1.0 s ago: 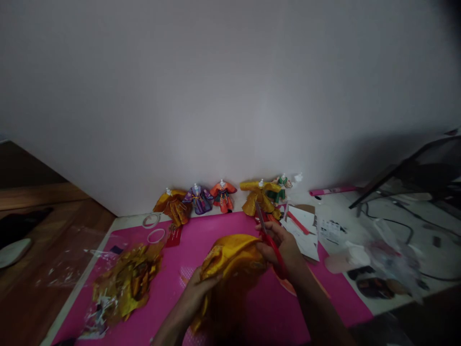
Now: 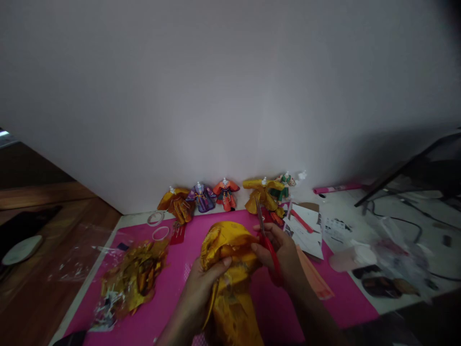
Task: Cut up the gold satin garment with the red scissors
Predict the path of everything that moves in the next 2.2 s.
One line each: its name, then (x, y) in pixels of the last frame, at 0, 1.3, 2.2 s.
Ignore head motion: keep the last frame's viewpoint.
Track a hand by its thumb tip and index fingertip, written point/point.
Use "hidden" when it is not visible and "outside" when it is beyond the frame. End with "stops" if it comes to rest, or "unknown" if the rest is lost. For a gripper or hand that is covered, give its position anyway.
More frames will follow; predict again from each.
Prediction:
gold satin garment: (230, 279) (214, 280) (214, 282)
red-handled scissors: (267, 241) (256, 297) (257, 302)
left hand: (237, 258)/(237, 244) (212, 252)/(226, 249) (216, 255)/(215, 243)
right hand: (248, 243)/(251, 230) (238, 309)/(232, 308) (233, 316)/(220, 304)

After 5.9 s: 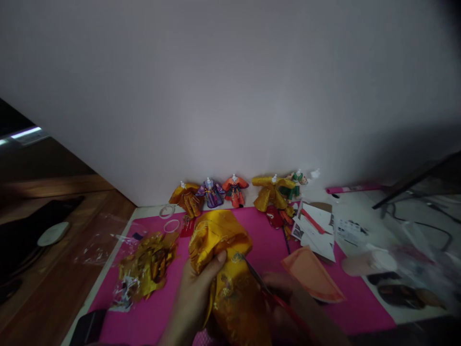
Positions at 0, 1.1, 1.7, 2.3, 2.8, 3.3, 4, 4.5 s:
left hand: (230, 248)/(228, 244) (234, 251)/(235, 243) (237, 253)/(235, 242) (235, 254)/(234, 242) (236, 255)/(234, 245) (237, 256)/(236, 243) (239, 257)/(239, 249) (238, 257)/(238, 249)
right hand: (247, 310)/(245, 308) (256, 308)/(258, 311) (254, 302)/(256, 310) (255, 300)/(256, 308) (254, 305)/(254, 309) (253, 303)/(253, 308) (251, 305)/(249, 308) (252, 304)/(249, 305)

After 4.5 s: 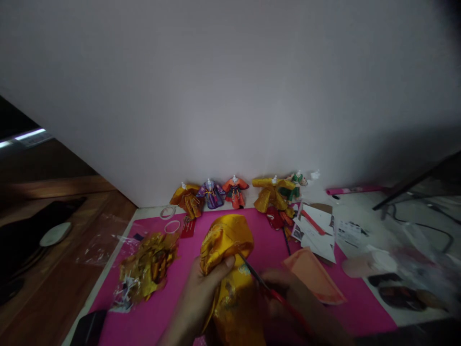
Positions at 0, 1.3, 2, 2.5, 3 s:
gold satin garment: (233, 277) (232, 274) (228, 269) (239, 278) (245, 277)
red-handled scissors: (266, 288) (265, 286) (269, 276) (279, 258) (267, 246)
left hand: (239, 256)/(239, 249) (237, 255)/(233, 252) (227, 240)/(226, 237) (246, 259)/(244, 254) (254, 282)/(258, 270)
right hand: (253, 304)/(250, 304) (255, 308)/(254, 307) (266, 282)/(261, 290) (269, 264)/(262, 242) (256, 252)/(252, 239)

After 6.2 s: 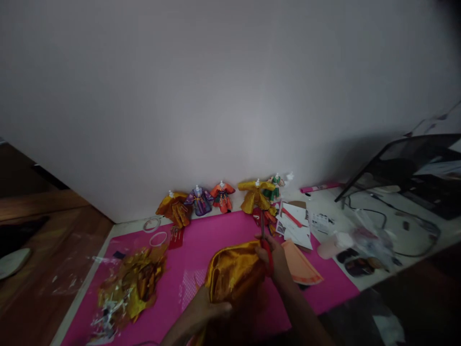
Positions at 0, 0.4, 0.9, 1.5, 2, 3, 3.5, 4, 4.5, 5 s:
gold satin garment: (235, 283) (236, 279) (241, 261) (238, 274) (245, 273) (241, 270) (241, 272) (237, 274) (241, 275) (241, 275)
red-handled scissors: (264, 241) (269, 238) (279, 229) (275, 237) (277, 239) (284, 265) (281, 273) (276, 283) (271, 295) (271, 292)
left hand: (231, 303)/(233, 286) (235, 278)/(237, 271) (232, 246)/(229, 245) (240, 257)/(238, 254) (243, 258)/(243, 261) (245, 263)/(242, 257) (247, 259)/(243, 254) (242, 257)/(239, 254) (246, 260)/(242, 258) (246, 261)/(243, 265)
right hand: (256, 237)/(255, 240) (257, 241)/(259, 235) (266, 231)/(269, 225) (263, 241)/(264, 234) (265, 245)/(266, 239) (278, 267)/(272, 273) unknown

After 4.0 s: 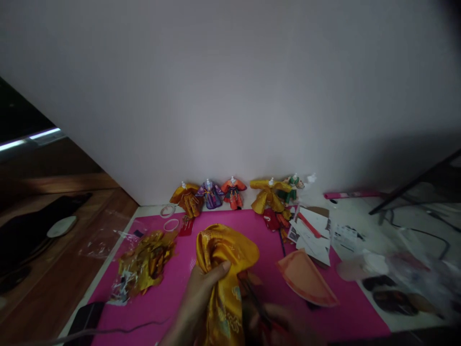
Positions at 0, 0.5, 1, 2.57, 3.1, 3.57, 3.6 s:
red-handled scissors: (269, 297) (258, 311) (257, 309) (255, 308) (254, 310) hidden hidden
left hand: (233, 261)/(232, 255) (234, 265)/(234, 261) (233, 267)/(232, 270) (232, 269)/(229, 266) (232, 270)/(228, 265) (233, 270)/(231, 260) (233, 270)/(230, 260)

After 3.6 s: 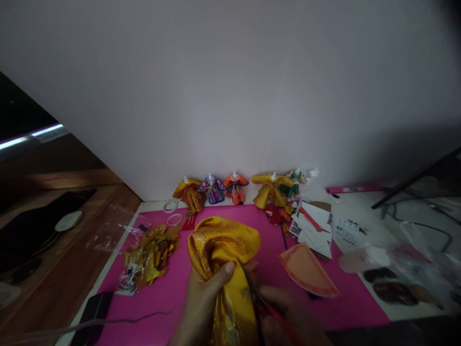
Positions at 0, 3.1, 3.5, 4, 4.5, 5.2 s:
left hand: (238, 260)/(235, 250) (237, 267)/(234, 256) (238, 265)/(235, 254) (239, 264)/(236, 253) (239, 267)/(236, 255) (238, 266)/(234, 262)

